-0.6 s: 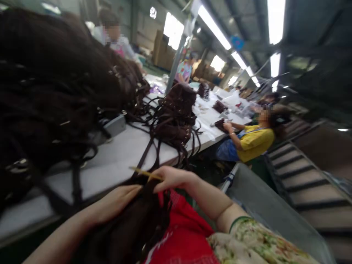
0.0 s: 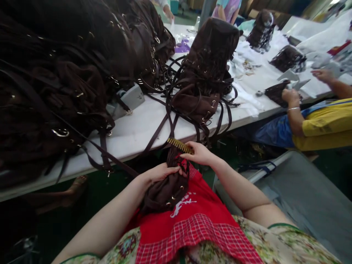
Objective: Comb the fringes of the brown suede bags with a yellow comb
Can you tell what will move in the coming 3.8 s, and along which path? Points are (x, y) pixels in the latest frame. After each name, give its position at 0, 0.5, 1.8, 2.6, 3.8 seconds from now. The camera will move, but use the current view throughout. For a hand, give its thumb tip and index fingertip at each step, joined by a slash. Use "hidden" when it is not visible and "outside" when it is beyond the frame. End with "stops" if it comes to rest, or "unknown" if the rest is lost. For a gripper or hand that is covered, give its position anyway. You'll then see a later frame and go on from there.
yellow wide-tooth comb: (181, 146) (177, 168) (230, 155) hidden (224, 139)
brown suede fringed bag: (167, 186) (176, 185) (186, 176) hidden (180, 175)
left hand: (181, 167)/(183, 173) (191, 169)/(190, 172) (203, 173)/(202, 178) unknown
right hand: (183, 155)/(183, 150) (187, 172)/(185, 170) (231, 155)/(230, 159) unknown

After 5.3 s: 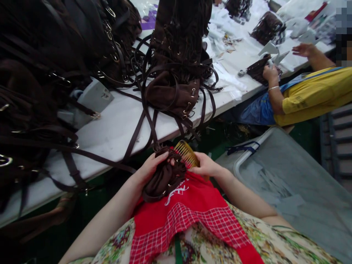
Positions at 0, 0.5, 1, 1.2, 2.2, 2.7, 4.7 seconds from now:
yellow wide-tooth comb: (188, 155) (184, 163) (184, 144) (184, 135) (178, 151) (190, 142) (170, 156)
left hand: (170, 154)/(171, 162) (174, 160)/(176, 163) (186, 179)/(185, 170) (183, 172)/(184, 172) (182, 167)/(180, 164) (179, 168)/(181, 167) (133, 149)/(152, 139)
right hand: (189, 171)/(185, 161) (186, 181)/(182, 174) (178, 160)/(180, 159) (177, 150)/(180, 145) (184, 153)/(183, 151) (194, 148)/(191, 152) (174, 180)/(168, 170)

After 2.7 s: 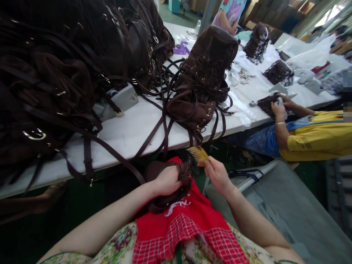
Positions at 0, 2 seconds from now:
yellow wide-tooth comb: (200, 155) (181, 164)
brown suede fringed bag: (167, 186) (174, 177)
left hand: (185, 179)/(187, 179) (161, 149)/(176, 145)
right hand: (203, 162)/(199, 165) (182, 189)/(176, 178)

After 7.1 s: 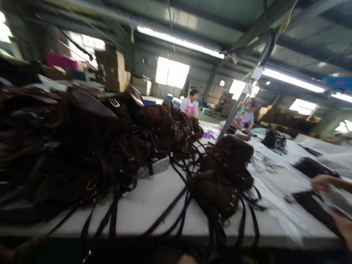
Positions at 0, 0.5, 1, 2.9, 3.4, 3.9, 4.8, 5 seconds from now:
left hand: (197, 252)/(196, 245) outside outside (212, 261)/(212, 238) unknown
right hand: (221, 220)/(218, 213) outside outside outside unknown

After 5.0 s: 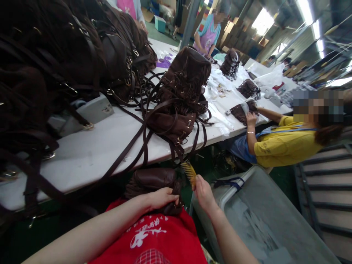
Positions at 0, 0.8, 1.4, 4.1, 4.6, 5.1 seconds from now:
yellow wide-tooth comb: (190, 173) (203, 178) (187, 185) (172, 169) (181, 163) (185, 165)
brown suede fringed bag: (155, 188) (153, 190) (153, 190) (146, 194) (152, 190) (157, 193)
left hand: (182, 198)/(177, 206) (182, 197)/(180, 205) (182, 196)/(176, 209) outside (91, 258)/(101, 256) unknown
right hand: (195, 178)/(192, 185) (208, 186)/(204, 192) (196, 193)/(194, 187) (163, 186)/(163, 181) (170, 174)/(169, 171) (173, 175)/(171, 173)

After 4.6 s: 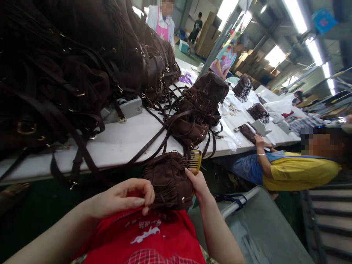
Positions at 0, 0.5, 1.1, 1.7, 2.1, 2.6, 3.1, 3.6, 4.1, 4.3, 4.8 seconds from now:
brown suede fringed bag: (168, 181) (172, 185) (172, 182) (170, 183) (170, 182) (171, 184) (171, 183) (171, 182) (170, 184) (169, 186) (170, 188)
right hand: (186, 170)/(183, 169) (188, 171)/(185, 170) (186, 170)/(183, 171) (185, 171)/(182, 173) (185, 170)/(182, 173) (187, 171)/(183, 176) (187, 171)/(183, 177) (186, 170)/(183, 175) (189, 170)/(182, 175) (190, 171)/(181, 175) (193, 173)/(183, 177)

